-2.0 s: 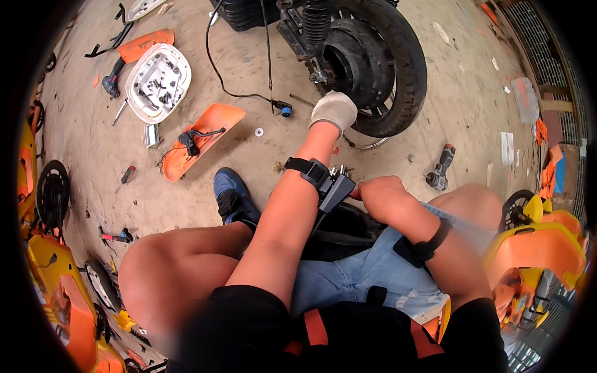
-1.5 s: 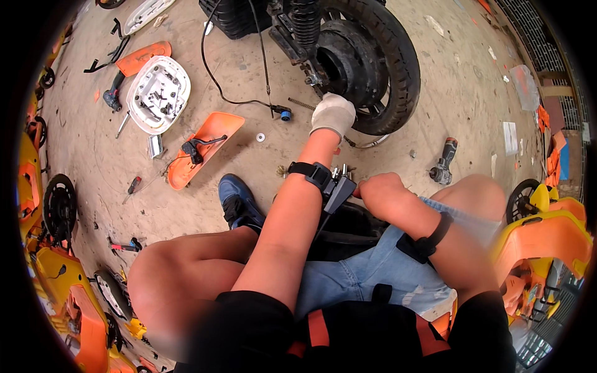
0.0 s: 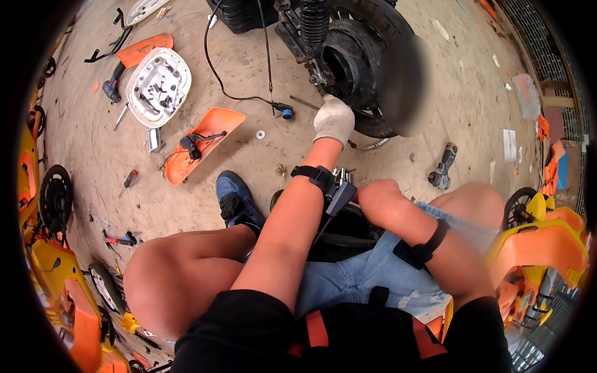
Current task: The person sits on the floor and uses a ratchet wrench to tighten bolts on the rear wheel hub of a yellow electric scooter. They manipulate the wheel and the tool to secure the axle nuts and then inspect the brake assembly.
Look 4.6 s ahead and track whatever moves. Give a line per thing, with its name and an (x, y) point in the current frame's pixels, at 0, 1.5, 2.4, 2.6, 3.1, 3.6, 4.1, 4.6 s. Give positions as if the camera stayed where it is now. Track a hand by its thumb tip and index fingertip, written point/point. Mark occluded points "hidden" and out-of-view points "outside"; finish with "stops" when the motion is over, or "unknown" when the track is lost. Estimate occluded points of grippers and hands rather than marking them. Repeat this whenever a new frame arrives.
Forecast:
left hand: (340, 105)/(329, 109) (346, 102)/(341, 110) (364, 120)/(355, 113) (359, 113)/(353, 118) (355, 111)/(349, 110) (365, 113)/(358, 121) (355, 101)/(360, 115) (349, 100)/(355, 117)

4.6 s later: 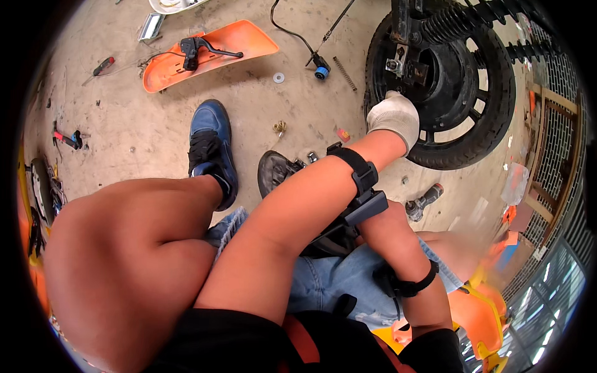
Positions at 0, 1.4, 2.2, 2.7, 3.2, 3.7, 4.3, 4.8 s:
left hand: (395, 103)/(386, 119) (402, 114)/(391, 113) (395, 118)/(388, 104) (391, 101)/(379, 98) (371, 92)/(363, 80) (377, 89)/(373, 80) (385, 90)/(375, 79) (387, 79)/(375, 70)
right hand: (365, 218)/(363, 217) (365, 220)/(361, 218) (363, 217)/(359, 215) (362, 218)/(358, 217) (363, 214)/(360, 207) stops

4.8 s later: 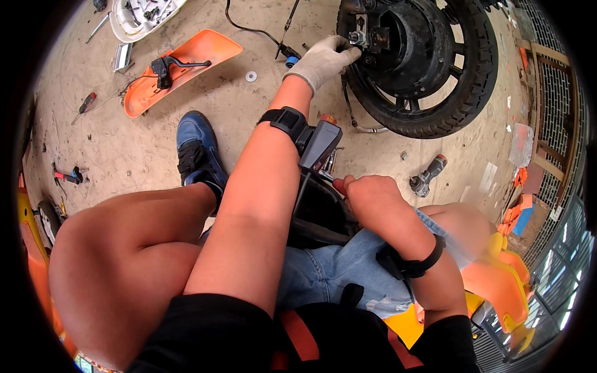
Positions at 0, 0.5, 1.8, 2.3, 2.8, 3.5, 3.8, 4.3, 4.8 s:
small black metal brake lever arm: (344, 48) (344, 49) (350, 51) (347, 51) (349, 52) (350, 64) stops
left hand: (358, 53)/(345, 47) (361, 53)/(341, 42) (365, 57)/(345, 40) (362, 55)/(348, 44) (361, 57)/(343, 48) (360, 60)/(345, 68) (364, 62)/(356, 88) (363, 63)/(363, 89) (361, 62)/(340, 62)

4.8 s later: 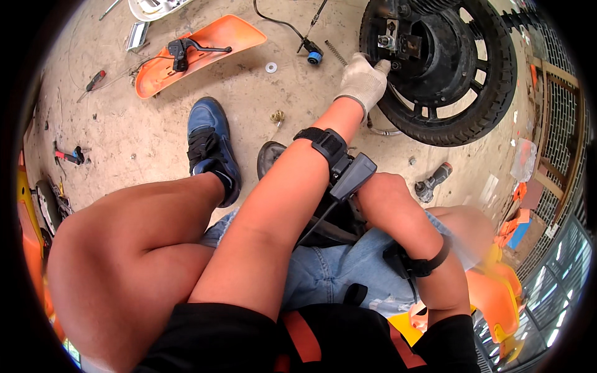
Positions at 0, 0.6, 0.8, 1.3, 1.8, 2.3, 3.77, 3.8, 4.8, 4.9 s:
small black metal brake lever arm: (374, 62) (374, 62) (373, 56) (374, 53) (374, 60) (374, 57) (371, 52) (371, 51) (358, 57) (362, 62)
left hand: (384, 65)/(362, 63) (386, 63)/(364, 67) (387, 62)/(364, 58) (385, 59)/(371, 69) (388, 62)/(363, 65) (384, 60)/(368, 58) (386, 62)/(370, 55) (385, 62)/(370, 55) (353, 63)/(357, 54) (360, 69)/(360, 58)

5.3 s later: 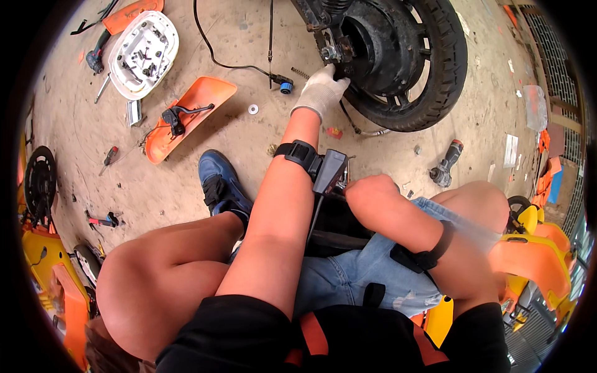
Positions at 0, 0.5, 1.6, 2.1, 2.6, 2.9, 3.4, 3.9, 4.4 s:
red-handled ratchet wrench: (341, 186) (334, 182) (325, 183) (329, 186) (334, 189) (329, 181) (318, 180) (324, 183) (357, 179)
small black metal brake lever arm: (340, 72) (322, 81) (208, 67) hidden hidden hidden hidden hidden hidden
left hand: (347, 80)/(334, 71) (328, 94)/(327, 91) (197, 65)/(203, 61) (315, 64)/(320, 65) (338, 67)/(340, 71) (340, 65)/(341, 73) (299, 49)/(304, 56) (314, 49)/(302, 62) (308, 78)/(270, 79)
right hand: (364, 205)/(357, 199) (359, 203)/(358, 200) (355, 202)/(352, 200) (355, 200)/(352, 196) (353, 200)/(350, 196) (350, 201)/(348, 199) (348, 210)/(342, 203) (352, 215)/(346, 202) (372, 210)/(365, 200)

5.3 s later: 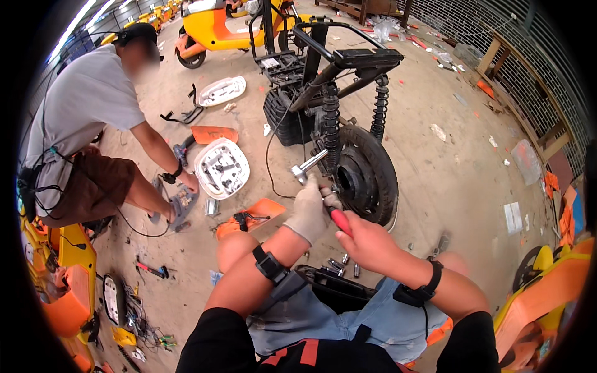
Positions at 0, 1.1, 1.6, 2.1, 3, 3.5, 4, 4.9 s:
red-handled ratchet wrench: (323, 199) (315, 218) (314, 219) (317, 221) (319, 217) stops
left hand: (309, 174)/(321, 184) (314, 195)/(317, 201) (311, 197)/(315, 206) (313, 197)/(318, 207) (324, 205)/(324, 214) (338, 219)/(336, 228) (333, 219)/(332, 227) (330, 218)/(334, 229)
right hand: (339, 235)/(345, 213) (376, 165)/(391, 152) (376, 165)/(391, 152) (376, 165)/(391, 152) (374, 167)/(390, 154) (374, 166)/(391, 154) (374, 175)/(392, 161) (370, 179)/(389, 161)

